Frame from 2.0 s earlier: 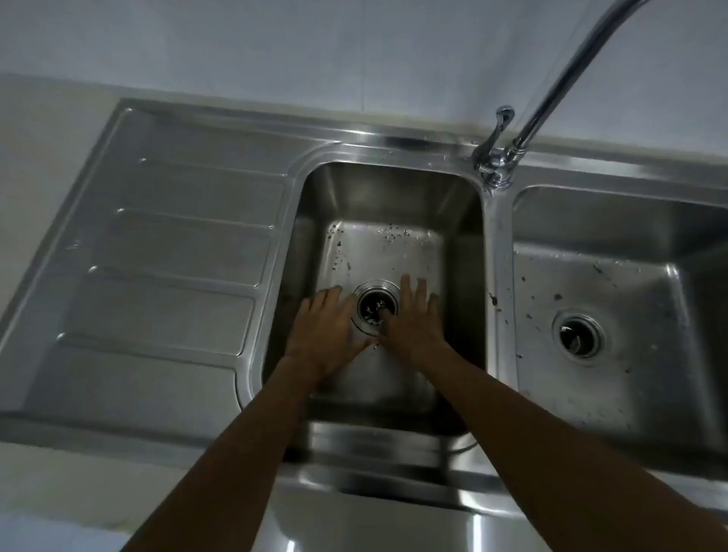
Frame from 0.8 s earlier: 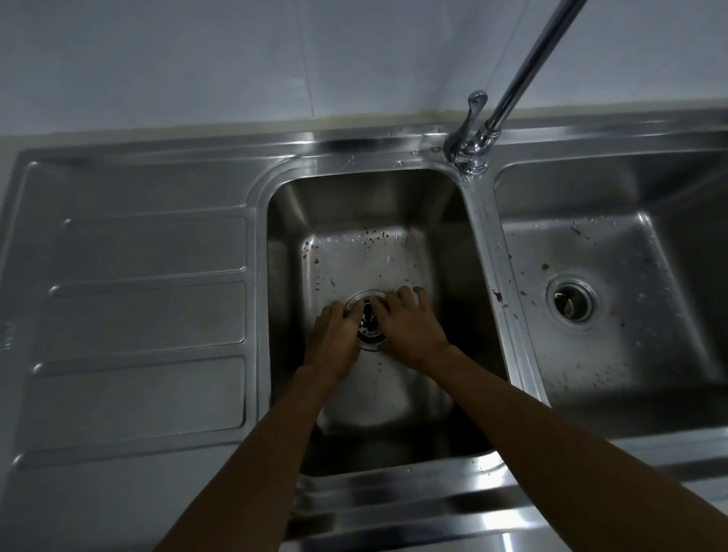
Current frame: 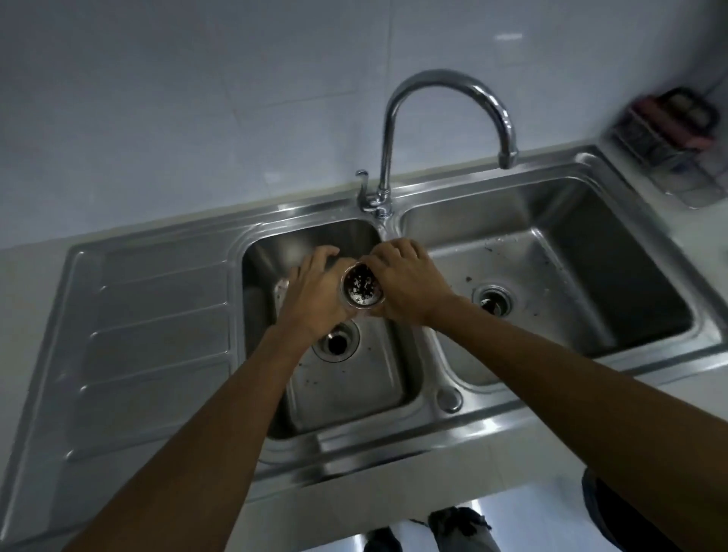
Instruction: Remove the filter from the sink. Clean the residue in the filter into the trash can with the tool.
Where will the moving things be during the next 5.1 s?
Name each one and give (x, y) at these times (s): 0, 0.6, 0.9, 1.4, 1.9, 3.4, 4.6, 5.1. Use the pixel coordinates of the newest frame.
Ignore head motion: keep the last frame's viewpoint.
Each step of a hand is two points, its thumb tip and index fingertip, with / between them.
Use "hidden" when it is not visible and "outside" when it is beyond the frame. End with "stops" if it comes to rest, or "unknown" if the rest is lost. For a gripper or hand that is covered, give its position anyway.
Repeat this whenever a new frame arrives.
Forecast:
metal sink strainer cup: (362, 286) (535, 323) (537, 322) (537, 316) (545, 317) stops
metal sink strainer cup: (493, 304) (493, 304) (493, 304) (493, 304) (493, 304) (490, 329) (531, 307) (531, 307)
left hand: (361, 313)/(353, 261) (540, 338)/(532, 298) (539, 336)/(527, 298) (524, 337)/(508, 291) (484, 332)/(474, 288) (499, 340)/(479, 313) (717, 255)/(700, 202) (710, 261)/(697, 214)
right hand: (366, 312)/(367, 259) (540, 347)/(539, 302) (547, 332)/(541, 301) (537, 327)/(529, 285) (503, 324)/(505, 313) (502, 344)/(493, 306) outside outside

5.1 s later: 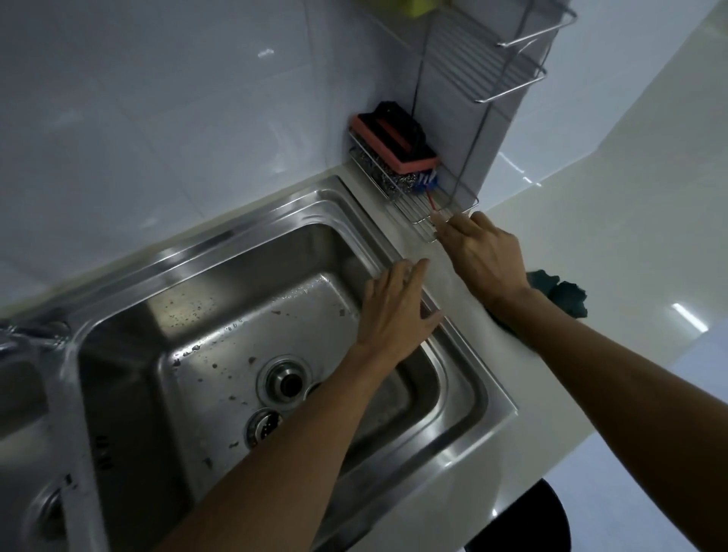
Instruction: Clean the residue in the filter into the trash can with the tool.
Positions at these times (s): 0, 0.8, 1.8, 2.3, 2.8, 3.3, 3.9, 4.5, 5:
metal sink strainer cup: (265, 427) (257, 441) (354, 441) outside (539, 535) (513, 529) (518, 531) (513, 528) (511, 531)
thin red stick: (435, 208) hidden (430, 454) outside outside (534, 550) (533, 547) (526, 551) (527, 551)
left hand: (443, 311)/(422, 257) (275, 464)/(253, 405) (367, 466)/(354, 409) outside/(677, 496) outside/(531, 510) (509, 546)/(506, 507) (512, 546)/(511, 507) (503, 543)/(507, 501) (505, 549)/(503, 509)
right hand: (445, 239)/(443, 214) (291, 429)/(288, 414) (450, 465)/(443, 448) outside outside (540, 551)/(534, 546) outside/(537, 546) outside/(529, 547) outside/(531, 551)

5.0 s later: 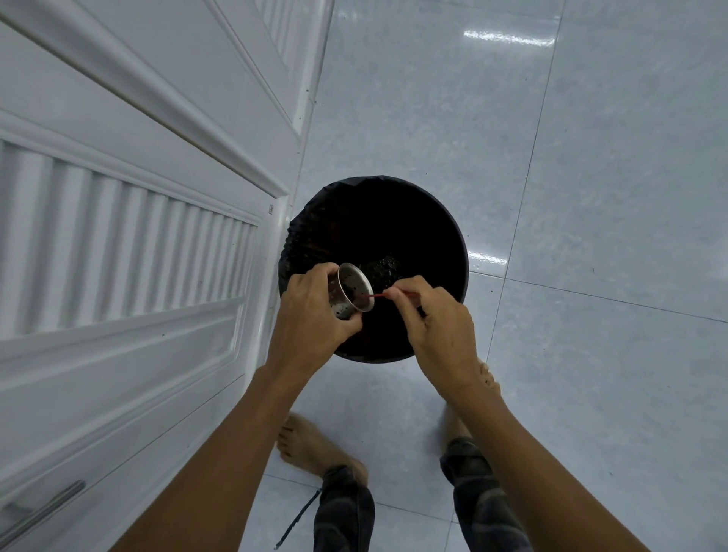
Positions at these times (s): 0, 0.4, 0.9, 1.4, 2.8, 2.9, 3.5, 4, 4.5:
metal sink strainer cup: (350, 290) (341, 290) (348, 293) (348, 297) (348, 297) (349, 296) (341, 297) stops
right hand: (397, 291)/(395, 287) (406, 294)/(402, 287) (411, 279)/(406, 280) (415, 281)/(409, 283) (398, 293)/(398, 291) (390, 302)/(390, 299) (410, 287)/(405, 284) (402, 296)/(397, 293) (411, 287)/(407, 284)

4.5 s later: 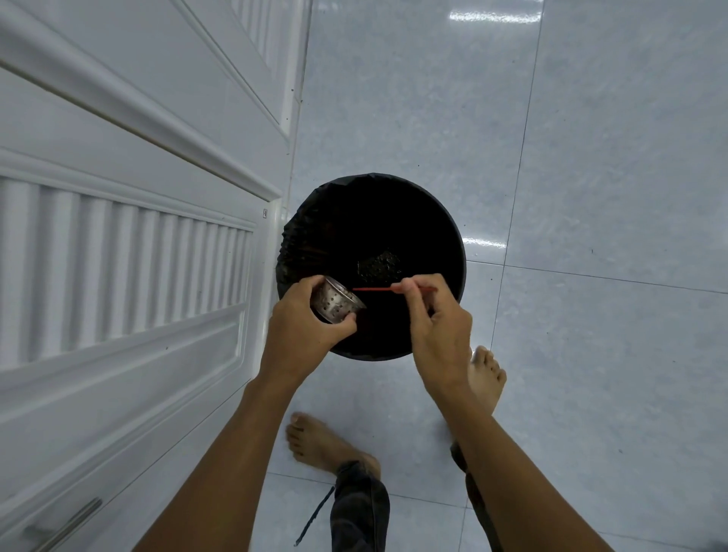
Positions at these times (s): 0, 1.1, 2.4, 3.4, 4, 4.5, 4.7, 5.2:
metal sink strainer cup: (336, 300) (339, 286) (343, 293) (339, 299) (307, 175) hidden hidden outside
thin red stick: (391, 289) (384, 297) (392, 288) (395, 282) (498, 165) hidden hidden hidden
left hand: (354, 317)/(325, 276) (357, 313)/(327, 259) (363, 312)/(323, 262) (359, 314)/(322, 276) (353, 206)/(235, 125) unknown
right hand: (409, 284)/(404, 281) (400, 297)/(396, 288) (409, 288)/(408, 281) (407, 279)/(406, 275) (573, 159)/(522, 156) unknown

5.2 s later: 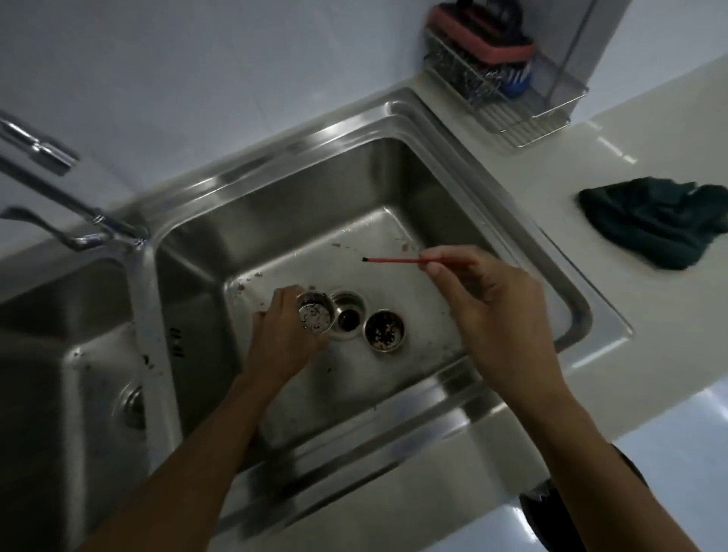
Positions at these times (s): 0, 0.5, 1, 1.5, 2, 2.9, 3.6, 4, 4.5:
metal sink strainer cup: (384, 330) (384, 330) (384, 330) (383, 317) (636, 288) (649, 516) (622, 514) (610, 508) (611, 510)
thin red stick: (417, 261) (373, 262) (376, 263) (450, 268) outside outside (650, 536) (645, 533) (637, 546)
left hand: (327, 341)/(306, 295) (331, 335)/(313, 301) (366, 350)/(344, 290) (393, 340)/(377, 298) (672, 349)/(636, 246) (651, 548)/(654, 498) (628, 541)/(621, 493) (609, 532)/(611, 487) (611, 534)/(614, 485)
right hand: (434, 268)/(422, 253) (381, 264)/(377, 253) (384, 265)/(382, 254) (462, 269)/(454, 256) outside outside (661, 551)/(656, 539) (658, 551)/(654, 540) outside

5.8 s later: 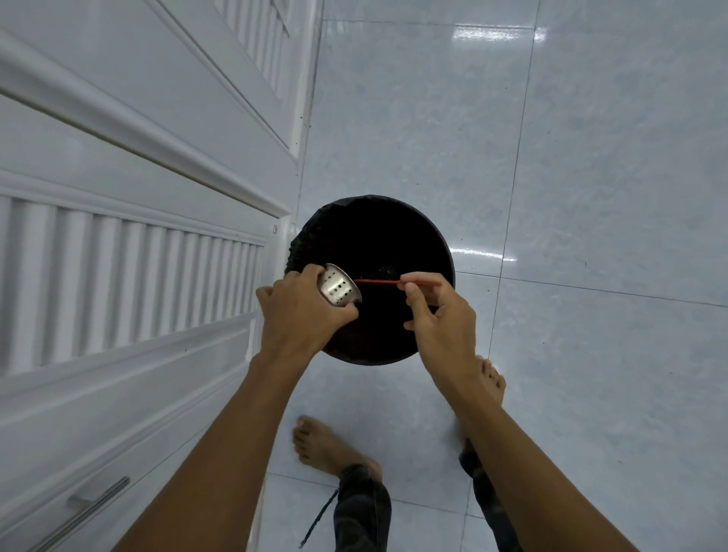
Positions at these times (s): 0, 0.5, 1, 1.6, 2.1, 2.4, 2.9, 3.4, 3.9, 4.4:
metal sink strainer cup: (339, 287) (355, 302) (352, 314) (342, 310) (342, 310) (342, 307) (344, 298) (257, 121) hidden hidden
thin red stick: (397, 282) (396, 294) (405, 306) (396, 305) (386, 309) (392, 304) (426, 292) (512, 99) hidden hidden
left hand: (355, 300)/(324, 268) (373, 320)/(348, 280) (368, 338)/(349, 289) (360, 328)/(333, 286) (363, 323)/(333, 286) (361, 322)/(330, 286) (362, 329)/(325, 277) (339, 184)/(200, 63) unknown
right hand: (411, 286)/(404, 277) (410, 291)/(402, 286) (418, 302)/(410, 299) (409, 304)/(404, 297) (392, 309)/(385, 304) (403, 304)/(397, 299) (441, 294)/(436, 287) (579, 99)/(549, 85) unknown

